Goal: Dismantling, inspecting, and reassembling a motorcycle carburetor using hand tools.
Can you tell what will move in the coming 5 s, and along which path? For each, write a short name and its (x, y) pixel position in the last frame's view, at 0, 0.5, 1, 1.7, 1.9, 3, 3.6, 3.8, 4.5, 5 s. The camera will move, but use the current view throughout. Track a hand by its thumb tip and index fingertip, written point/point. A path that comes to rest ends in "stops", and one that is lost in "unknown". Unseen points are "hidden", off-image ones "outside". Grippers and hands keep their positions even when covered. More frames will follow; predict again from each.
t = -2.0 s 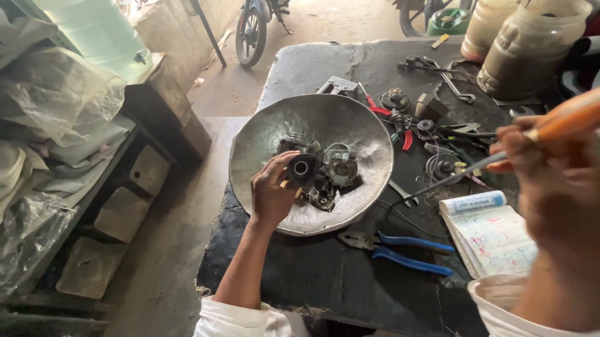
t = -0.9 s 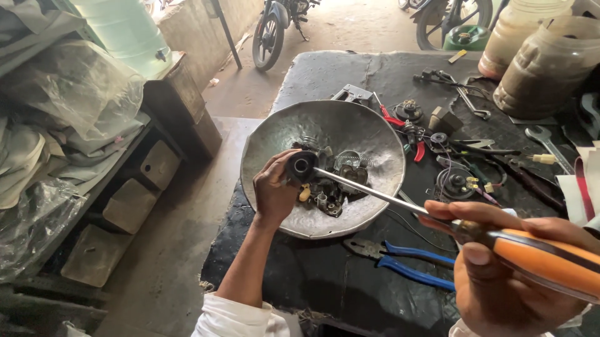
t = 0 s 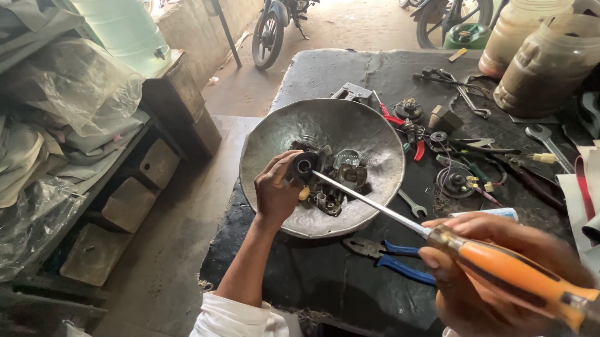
orange-handled screwdriver: (455, 243) (451, 243) (447, 250) (434, 257) (434, 259) (455, 231) (546, 163) (535, 146) (499, 193) (465, 234)
right hand: (432, 246)/(468, 227) (436, 259)/(447, 242) (518, 247)/(448, 240) (461, 272)/(444, 243) (498, 253)/(455, 233) (431, 241)/(451, 227) (577, 167)/(595, 160) (587, 133)/outside (531, 200)/(555, 183) (474, 242)/(515, 221)

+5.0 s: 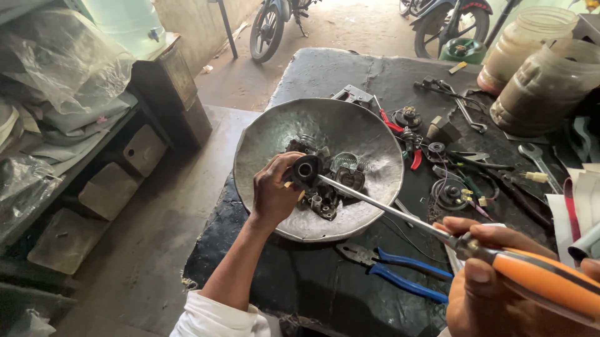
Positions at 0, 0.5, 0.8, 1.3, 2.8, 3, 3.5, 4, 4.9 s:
orange-handled screwdriver: (469, 247) (444, 273) (449, 267) (444, 271) (441, 264) (442, 262) (456, 239) (467, 229) (487, 211)
right hand: (479, 256)/(519, 238) (438, 278)/(463, 253) (433, 279)/(463, 254) (450, 302)/(474, 259) (446, 285)/(454, 242) (442, 282)/(446, 241) (464, 261)/(468, 249) (476, 244)/(491, 224) (515, 237)/(531, 220)

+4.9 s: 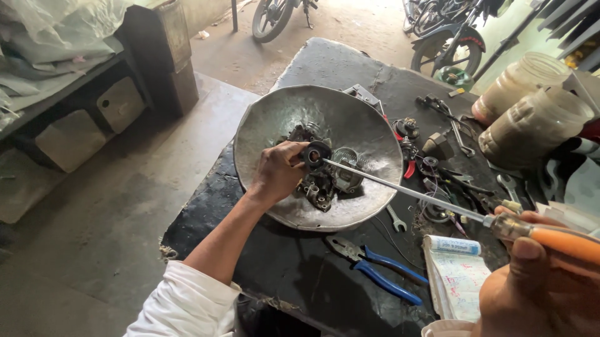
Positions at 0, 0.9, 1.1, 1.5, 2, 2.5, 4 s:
orange-handled screwdriver: (492, 223) (504, 194) (503, 191) (504, 189) (571, 194) (444, 171) (394, 211)
black carburetor diaphragm slide: (314, 155) (311, 155) (312, 154) (312, 155) (314, 156) (315, 154) (321, 166)
left hand: (307, 164)/(312, 142) (310, 166)/(314, 148) (311, 167)/(315, 150) (312, 166)/(315, 151) (313, 164)/(314, 147) (311, 162)/(314, 144) (317, 168)/(319, 154)
right hand: (516, 249)/(524, 237) (548, 195)/(548, 199) (550, 193)/(576, 195) (552, 193)/outside outside (453, 177)/(482, 179) (339, 175)/(338, 167)

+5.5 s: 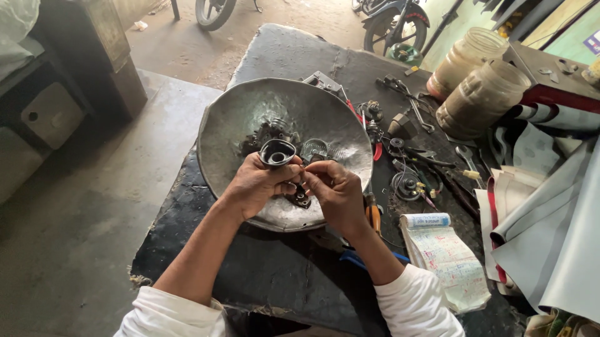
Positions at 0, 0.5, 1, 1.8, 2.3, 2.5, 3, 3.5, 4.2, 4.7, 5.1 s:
right hand: (307, 174)/(306, 171) (305, 179)/(303, 172) (308, 177)/(305, 173) (307, 178)/(307, 171) (308, 177)/(309, 172) (308, 178)/(309, 170) (308, 176)/(307, 169) (310, 178)/(311, 172) (307, 178)/(308, 171) (305, 179)/(300, 168) (309, 188)/(309, 178)

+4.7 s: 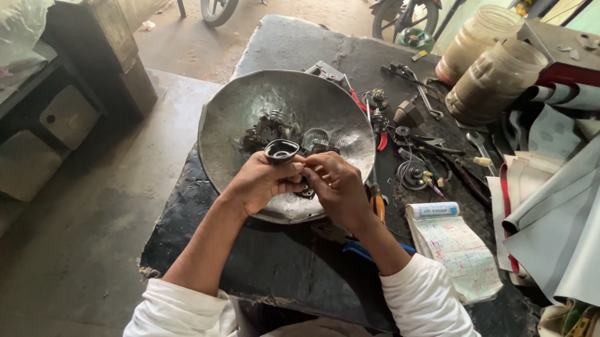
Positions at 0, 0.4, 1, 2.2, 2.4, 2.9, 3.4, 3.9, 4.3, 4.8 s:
black carburetor diaphragm slide: (281, 152) (277, 150) (308, 171) (304, 141) (292, 141) (302, 176) (303, 183) stops
left hand: (296, 164)/(302, 161) (295, 161)/(297, 158) (299, 181)/(306, 157) (284, 126)/(288, 126) (273, 120)/(281, 125) (316, 154)/(320, 159) (320, 160)/(325, 163) stops
right hand: (308, 170)/(303, 159) (313, 179)/(313, 169) (298, 184)/(309, 150) (334, 162)/(320, 157) (338, 157)/(325, 154) (344, 154)/(335, 152) (341, 163)/(339, 160) (338, 166)/(336, 159) (334, 167)/(334, 165) (343, 164)/(342, 162)

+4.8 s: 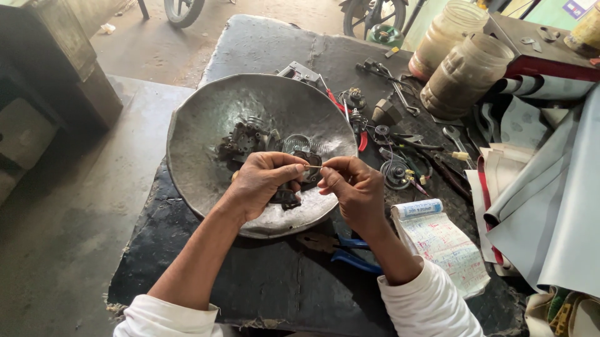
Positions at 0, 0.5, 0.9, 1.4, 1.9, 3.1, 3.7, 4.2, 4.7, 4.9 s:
black carburetor diaphragm slide: (284, 195) (284, 195) (283, 196) (282, 199) (278, 175) (303, 204) stops
metal carburetor body: (247, 140) (247, 140) (247, 140) (247, 140) (247, 140) (247, 140) (253, 138) (248, 128) (270, 139) (312, 165)
left hand: (301, 167)/(307, 167) (300, 166)/(307, 167) (300, 164)/(307, 166) (303, 170)/(307, 175) (272, 146)/(289, 144) (238, 140)/(219, 124) (270, 151)/(229, 125) (269, 142)/(236, 112) (253, 150)/(253, 121) (304, 187)/(301, 133)
right hand: (325, 170)/(324, 167) (321, 170)/(318, 170) (309, 176)/(306, 178) (311, 173)/(307, 168) (295, 182)/(296, 169) (343, 173)/(334, 164) (356, 168)/(361, 163) (365, 149)/(367, 148) (343, 161)/(338, 146) (332, 181)/(322, 149)

